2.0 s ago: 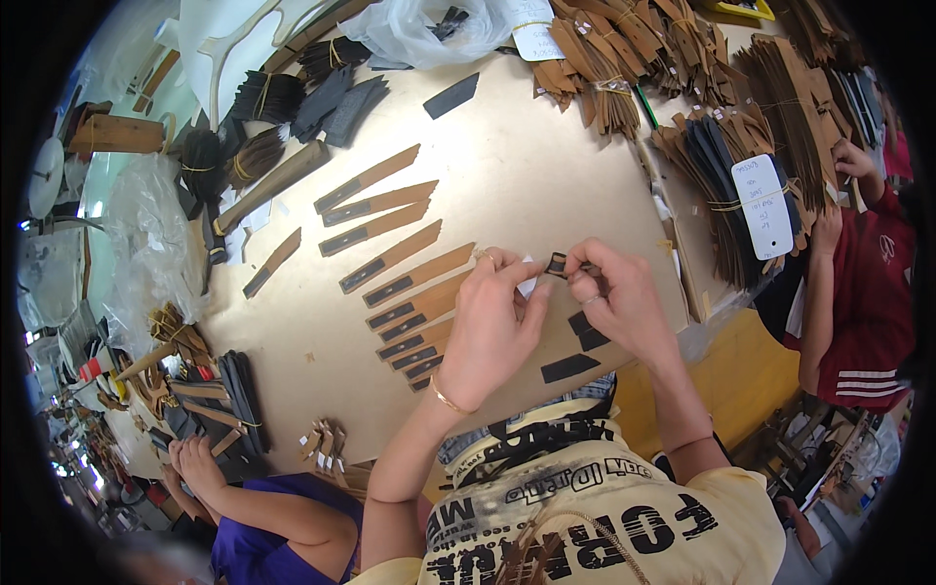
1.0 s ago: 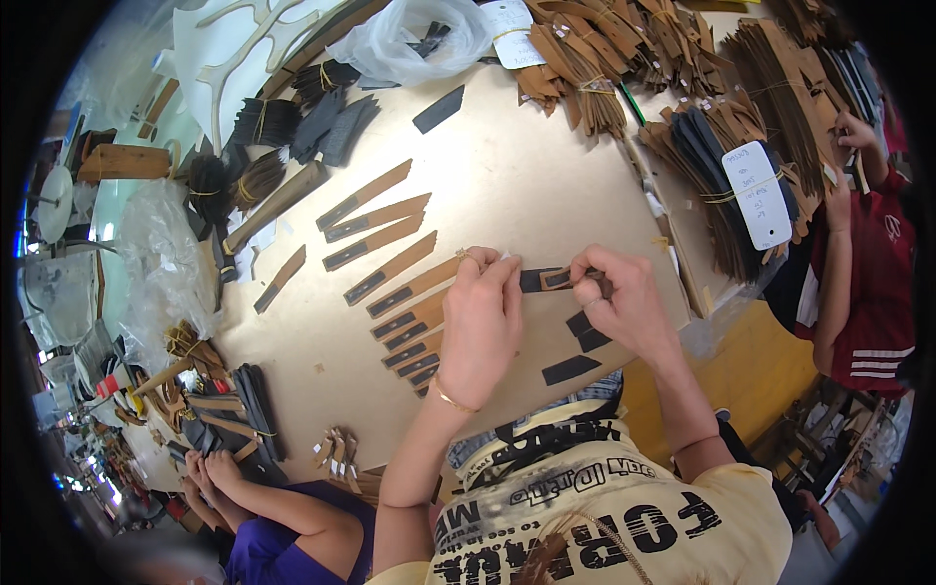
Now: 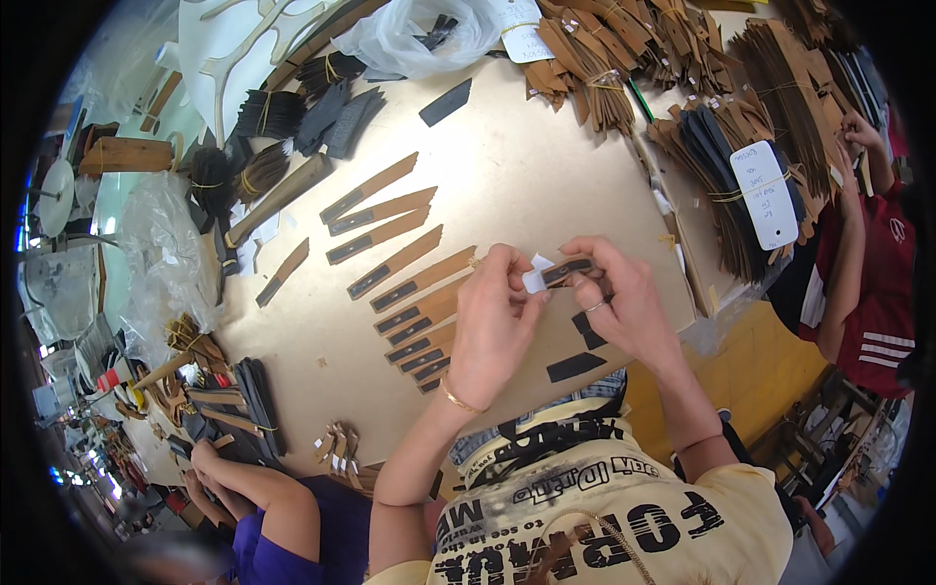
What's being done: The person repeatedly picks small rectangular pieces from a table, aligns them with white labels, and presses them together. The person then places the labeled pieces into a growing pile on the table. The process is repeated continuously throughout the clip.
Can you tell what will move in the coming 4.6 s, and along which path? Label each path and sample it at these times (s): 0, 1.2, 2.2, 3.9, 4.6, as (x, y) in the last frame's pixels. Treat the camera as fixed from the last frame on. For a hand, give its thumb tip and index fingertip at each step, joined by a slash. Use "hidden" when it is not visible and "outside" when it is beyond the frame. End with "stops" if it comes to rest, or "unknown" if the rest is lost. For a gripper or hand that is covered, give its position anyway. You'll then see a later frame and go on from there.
brown leather strap with dark end: (567, 271) (538, 270) (344, 435) hidden hidden
brown leather strap with dark end: (284, 272) (284, 272) (284, 272) (511, 290) (543, 328)
black angled patch: (445, 102) (445, 102) (445, 102) (527, 194) (531, 188)
black angled patch: (584, 322) (584, 322) (584, 322) (584, 322) (577, 288)
left hand: (541, 290)/(523, 269) (523, 300)/(502, 260) (285, 354)/(269, 340) (465, 326)/(483, 302) (499, 366)/(515, 345)
right hand: (581, 280)/(570, 255) (572, 276)/(579, 253) (618, 291)/(622, 271) (542, 247)/(531, 192) (596, 297)/(608, 280)

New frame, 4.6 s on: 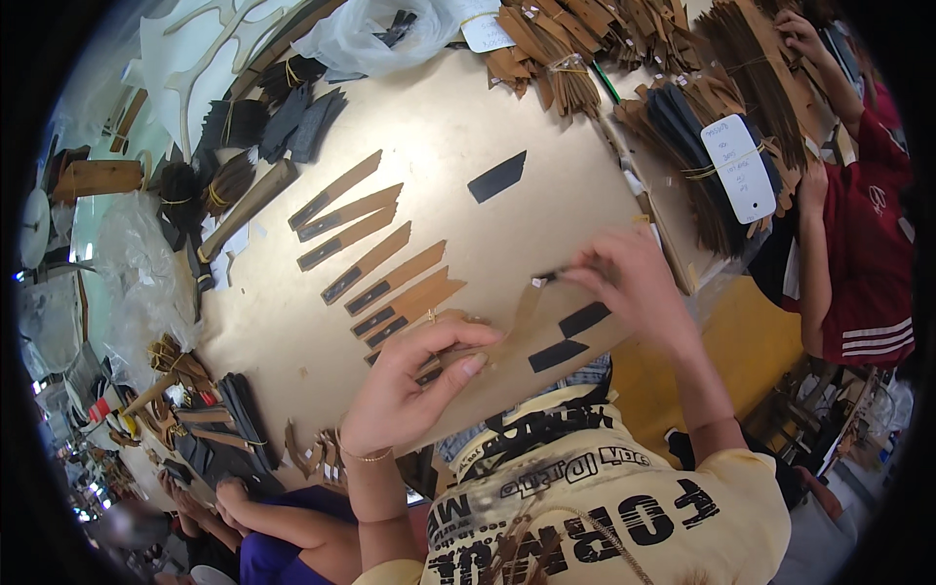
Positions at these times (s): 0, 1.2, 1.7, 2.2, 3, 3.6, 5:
brown leather strap with dark end: (521, 319) (532, 268) (532, 267) (535, 262) (542, 256) (542, 257) (553, 246)
black angled patch: (551, 275) (528, 247) stops
left hand: (479, 361)/(493, 338) (508, 291)/(505, 287) (506, 289)/(505, 283) (505, 299)/(514, 275) (515, 310)/(513, 270) (515, 310)/(514, 270) (522, 274)/(516, 262)
right hand: (573, 283)/(584, 265) (545, 255)/(555, 234) (546, 254)/(559, 237) (545, 251)/(561, 237) (568, 231)/(570, 201) (573, 245)/(556, 220) (545, 255)/(544, 246)

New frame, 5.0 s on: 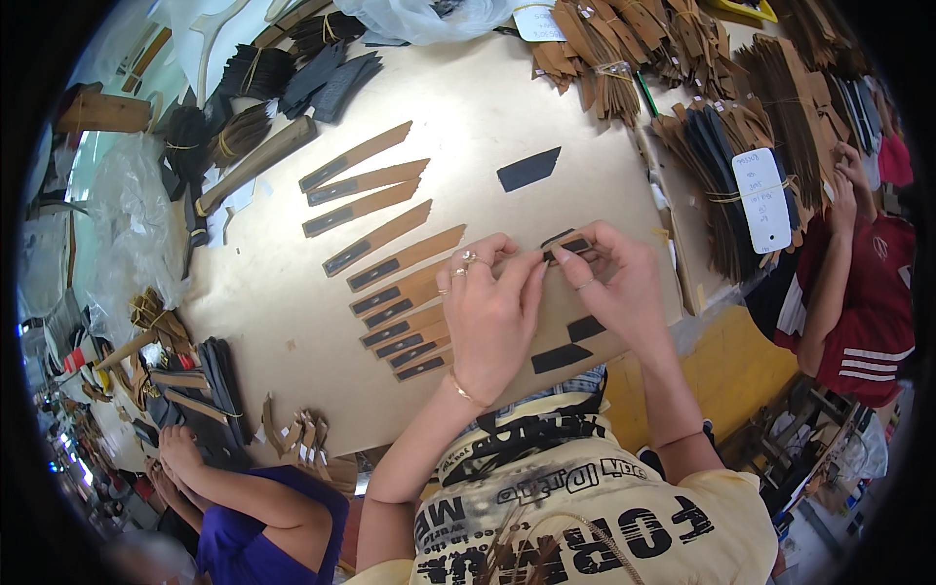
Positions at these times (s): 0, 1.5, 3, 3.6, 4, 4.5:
brown leather strap with dark end: (570, 247) (572, 241) (555, 250) (566, 264) (275, 415) (285, 411)
small white label: hidden hidden (531, 241) (411, 335) (347, 385) (293, 428)
left hand: (538, 271)/(533, 258) (326, 259)/(326, 239) (502, 286)/(536, 253) (530, 288)/(530, 265) (286, 438)/(276, 428) (280, 428)/(261, 424)
right hand: (563, 255)/(562, 246) (567, 246)/(569, 241) (557, 282)/(556, 257) (607, 265)/(610, 244) (552, 257)/(546, 228) (563, 245)/(562, 218)

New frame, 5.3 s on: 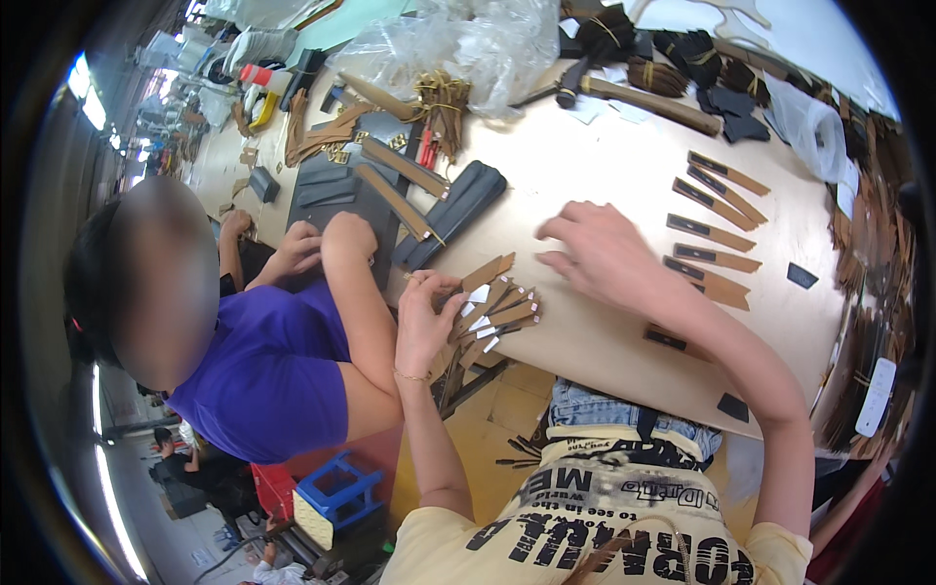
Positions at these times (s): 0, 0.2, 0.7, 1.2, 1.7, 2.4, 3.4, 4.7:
brown leather strap with dark end: (484, 273) (483, 267) (534, 226) (527, 229) (538, 224) (537, 220) (485, 285) hidden
small white label: (477, 294) (484, 283) (516, 245) (522, 250) (524, 230) (522, 239) (459, 298) hidden
left hand: (464, 298)/(456, 284) (471, 285)/(462, 270) (503, 264)/(495, 247) (514, 240)/(508, 237) (513, 222)/(513, 227) (507, 242)/(517, 224) (467, 307)/(461, 275) (610, 125)/(601, 124)
right hand: (551, 262)/(555, 245) (506, 260)/(514, 241) (561, 214)/(563, 196) (537, 239)/(540, 221) (551, 218)/(549, 218) (561, 239)/(540, 223) (813, 340)/(814, 319) (778, 310)/(784, 287)

